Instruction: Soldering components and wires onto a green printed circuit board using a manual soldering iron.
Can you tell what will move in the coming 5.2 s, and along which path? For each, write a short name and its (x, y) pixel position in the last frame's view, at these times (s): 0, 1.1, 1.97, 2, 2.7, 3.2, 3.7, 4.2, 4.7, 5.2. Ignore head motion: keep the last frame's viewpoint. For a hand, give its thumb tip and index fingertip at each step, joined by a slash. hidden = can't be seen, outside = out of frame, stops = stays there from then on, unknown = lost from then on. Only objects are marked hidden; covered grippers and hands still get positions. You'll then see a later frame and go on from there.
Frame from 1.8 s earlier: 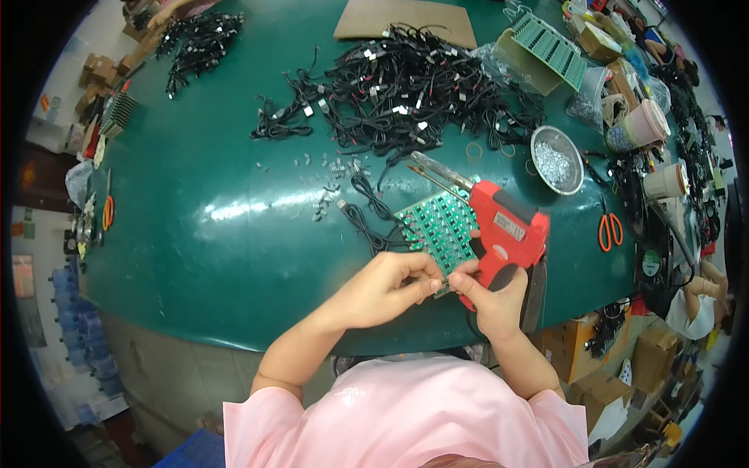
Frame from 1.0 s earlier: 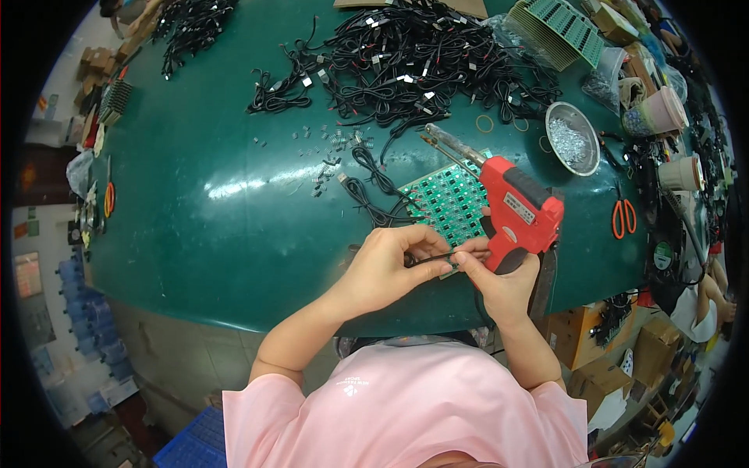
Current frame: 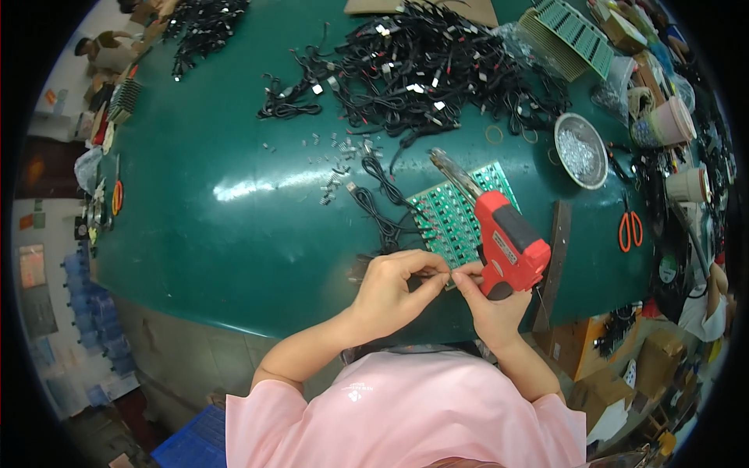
red soldering gun: (507, 246) (553, 310) (540, 307) (540, 307) (549, 309) (556, 303) (549, 319) (535, 321) (534, 322) (540, 323)
black USB cable: (372, 257) (363, 263) (367, 264) (367, 264) (367, 263) (365, 262) (360, 261) (384, 303) stops
left hand: (442, 276)/(442, 267) (437, 247)/(437, 242) (438, 246)/(440, 238) (438, 246)/(439, 239) (439, 245)/(439, 239) (437, 248)/(440, 244) (435, 250)/(443, 243) (426, 253)/(446, 245) stops
right hand: (457, 276)/(464, 264) (534, 341)/(531, 313) (526, 334)/(520, 317) (526, 334)/(520, 318) (527, 340)/(529, 316) (533, 333)/(534, 303) (530, 345)/(526, 314) (516, 347)/(513, 322) (516, 346)/(513, 326) (520, 349)/(517, 327)

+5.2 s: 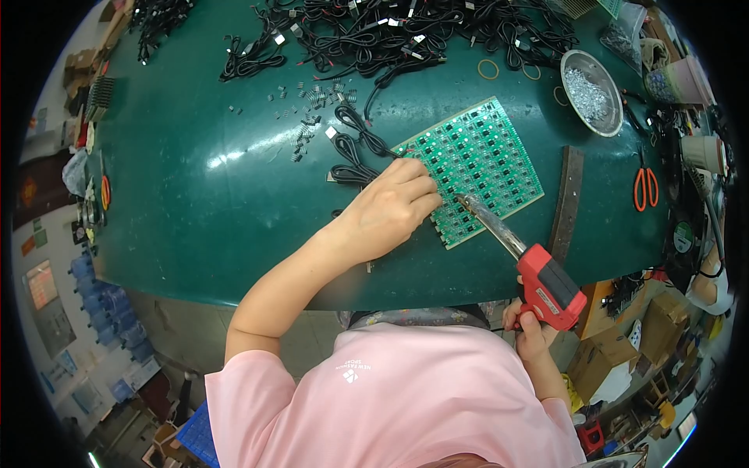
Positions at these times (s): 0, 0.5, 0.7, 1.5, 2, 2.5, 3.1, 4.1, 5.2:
red soldering gun: (547, 285) (678, 238) (665, 185) (621, 217) (622, 225) (602, 254) (547, 285) (553, 287) (556, 288)
black USB cable: (369, 266) (354, 251) (363, 249) (337, 216) stops
black USB cable: hidden hidden hidden (344, 19) (334, 10) (339, 127) (351, 255) hidden (349, 252)
left hand: (415, 211)/(437, 200) (417, 204)/(429, 200) (416, 193)/(429, 185) (338, 13)/(337, 8) outside (384, 133)/(397, 124) (424, 208)/(423, 204) unknown
right hand: (523, 314)/(521, 288) (651, 246)/(653, 217) (645, 200)/(641, 184) (593, 239)/(590, 236) (595, 247)/(600, 219) (574, 277)/(580, 244) (523, 316)/(521, 287) (525, 318)/(525, 293) (533, 321)/(529, 287)

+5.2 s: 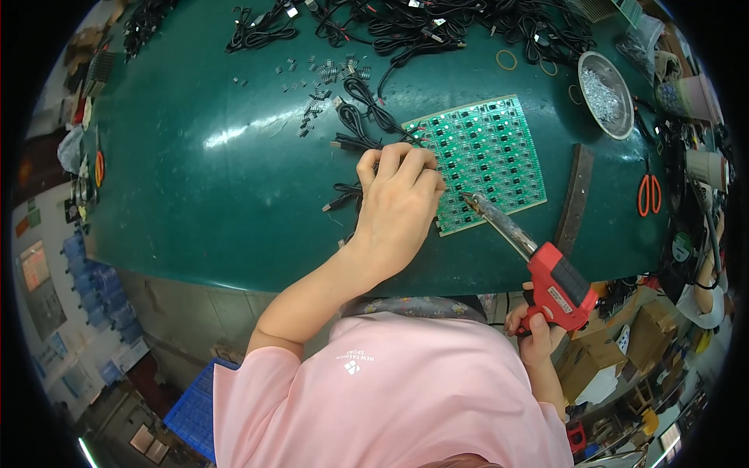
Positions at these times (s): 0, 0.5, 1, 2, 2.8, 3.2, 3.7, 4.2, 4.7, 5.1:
red soldering gun: (558, 284) (558, 284) (567, 279) (560, 278) (555, 276) (564, 285) (676, 246) (643, 205) (629, 223) (598, 260)
black USB cable: hidden hidden hidden hidden hidden hidden hidden (375, 30) outside (336, 117)
left hand: (437, 192)/(438, 186) (435, 193)/(438, 188) (436, 197)/(435, 187) (431, 200)/(436, 193) (428, 215)/(443, 195) (428, 215)/(442, 196) (425, 212)/(442, 194) (382, 25)/(371, 24) outside (432, 201)/(433, 196)
right hand: (535, 316)/(532, 282) (533, 317)/(531, 282) (551, 306)/(536, 279) (545, 307)/(531, 283) (536, 306)/(526, 289) (540, 314)/(533, 278) (646, 254)/(649, 224) (619, 224)/(619, 199) (602, 242)/(605, 215) (569, 287)/(574, 249)

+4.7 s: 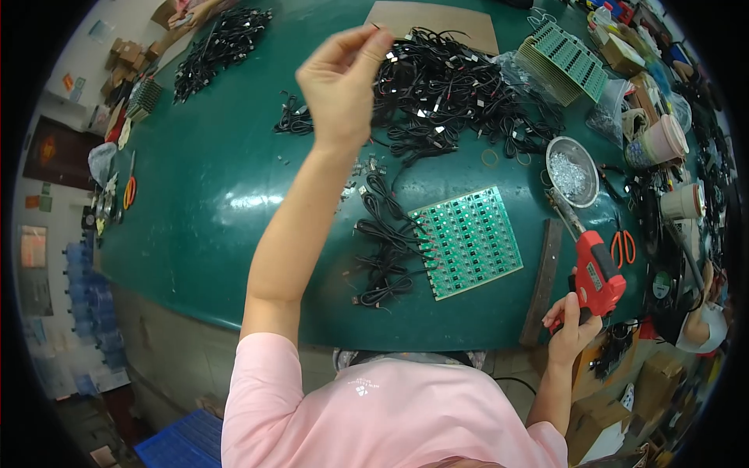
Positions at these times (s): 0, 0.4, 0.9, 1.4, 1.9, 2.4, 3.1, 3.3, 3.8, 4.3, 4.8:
red soldering gun: (597, 271) (571, 308) (536, 340) (532, 334) (529, 333) (535, 336) (534, 345) (532, 345) (531, 342) (542, 343) (532, 343)
black USB cable: (377, 76) (369, 199) (364, 307) (364, 303) (364, 302) (364, 304) (371, 303) (373, 305) (377, 294) stops
left hand: (386, 42)/(383, 31) (429, 267)/(430, 263) (435, 272)/(432, 275) (434, 271)/(431, 273) (434, 271)/(431, 274) (434, 272)/(431, 275) (440, 275)/(438, 275) stops
right hand: (573, 292)/(576, 270) (546, 333)/(550, 304) (515, 369)/(519, 343) (512, 362)/(516, 335) (511, 361)/(513, 340) (514, 365)/(520, 337) (514, 372)/(512, 349) (510, 372)/(509, 347) (510, 369)/(508, 350) (518, 371)/(517, 344) (511, 370)/(510, 349)

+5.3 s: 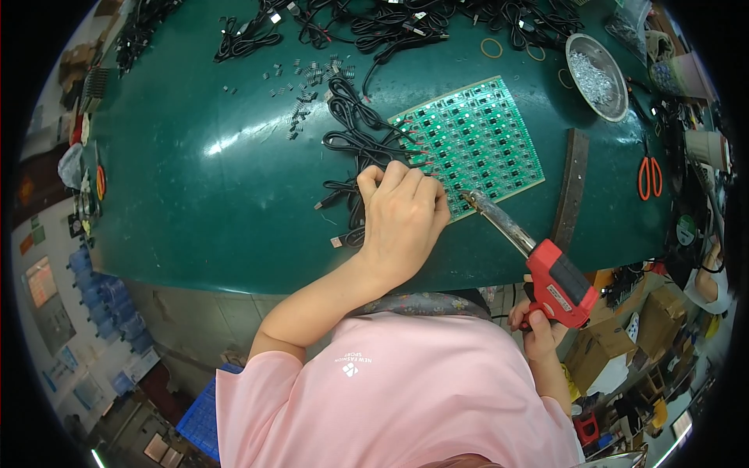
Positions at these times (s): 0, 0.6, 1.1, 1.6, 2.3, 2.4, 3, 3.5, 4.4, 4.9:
red soldering gun: (558, 282) (585, 276) (662, 183) (630, 206) (625, 209) (625, 209) (573, 197) (569, 200) (564, 291) (556, 275)
black USB cable: hidden hidden hidden (342, 26) (325, 34) (338, 47) (435, 224) (365, 256) (358, 260) (359, 259)
left hand: (437, 199)/(437, 197) (437, 197)/(438, 197) (433, 194)/(430, 193) (327, 31)/(326, 23) outside outside (474, 236)/(469, 229) (473, 236)/(476, 223) (435, 204)/(435, 198) (435, 199)/(435, 194)
right hand: (527, 315)/(530, 285) (554, 301)/(562, 268) (638, 202)/(633, 184) (606, 227)/(604, 202) (601, 232)/(596, 202) (601, 234)/(595, 203) (504, 233)/(530, 203) (496, 233)/(507, 226) (539, 321)/(538, 285) (534, 308)/(536, 278)

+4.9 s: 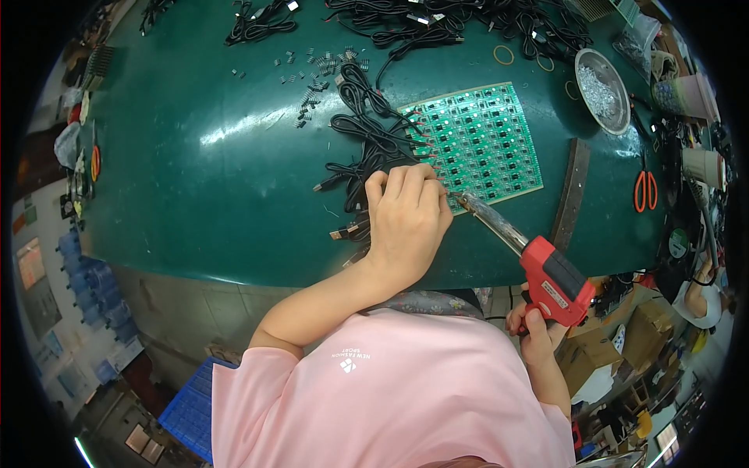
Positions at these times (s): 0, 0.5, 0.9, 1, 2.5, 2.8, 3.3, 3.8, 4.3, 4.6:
red soldering gun: (552, 278) (551, 275) (561, 279) (560, 279) (547, 289) (559, 289) (577, 268) (576, 260) stops
black USB cable: (358, 254) (358, 253) (359, 253) (359, 253) (351, 233) (351, 232) (353, 225) (378, 234) stops
left hand: (438, 197)/(439, 192) (437, 198)/(439, 191) (436, 199)/(440, 190) (436, 199)/(440, 190) (440, 201)/(440, 195) (439, 198)/(441, 193) (433, 200)/(434, 195) (340, 31)/(325, 35) outside outside
right hand: (530, 310)/(532, 281) (530, 306)/(528, 284) (534, 312)/(537, 282) (535, 310)/(537, 281) (523, 315)/(522, 295) (533, 317)/(533, 287) (546, 300)/(549, 260) (549, 286)/(553, 252) stops

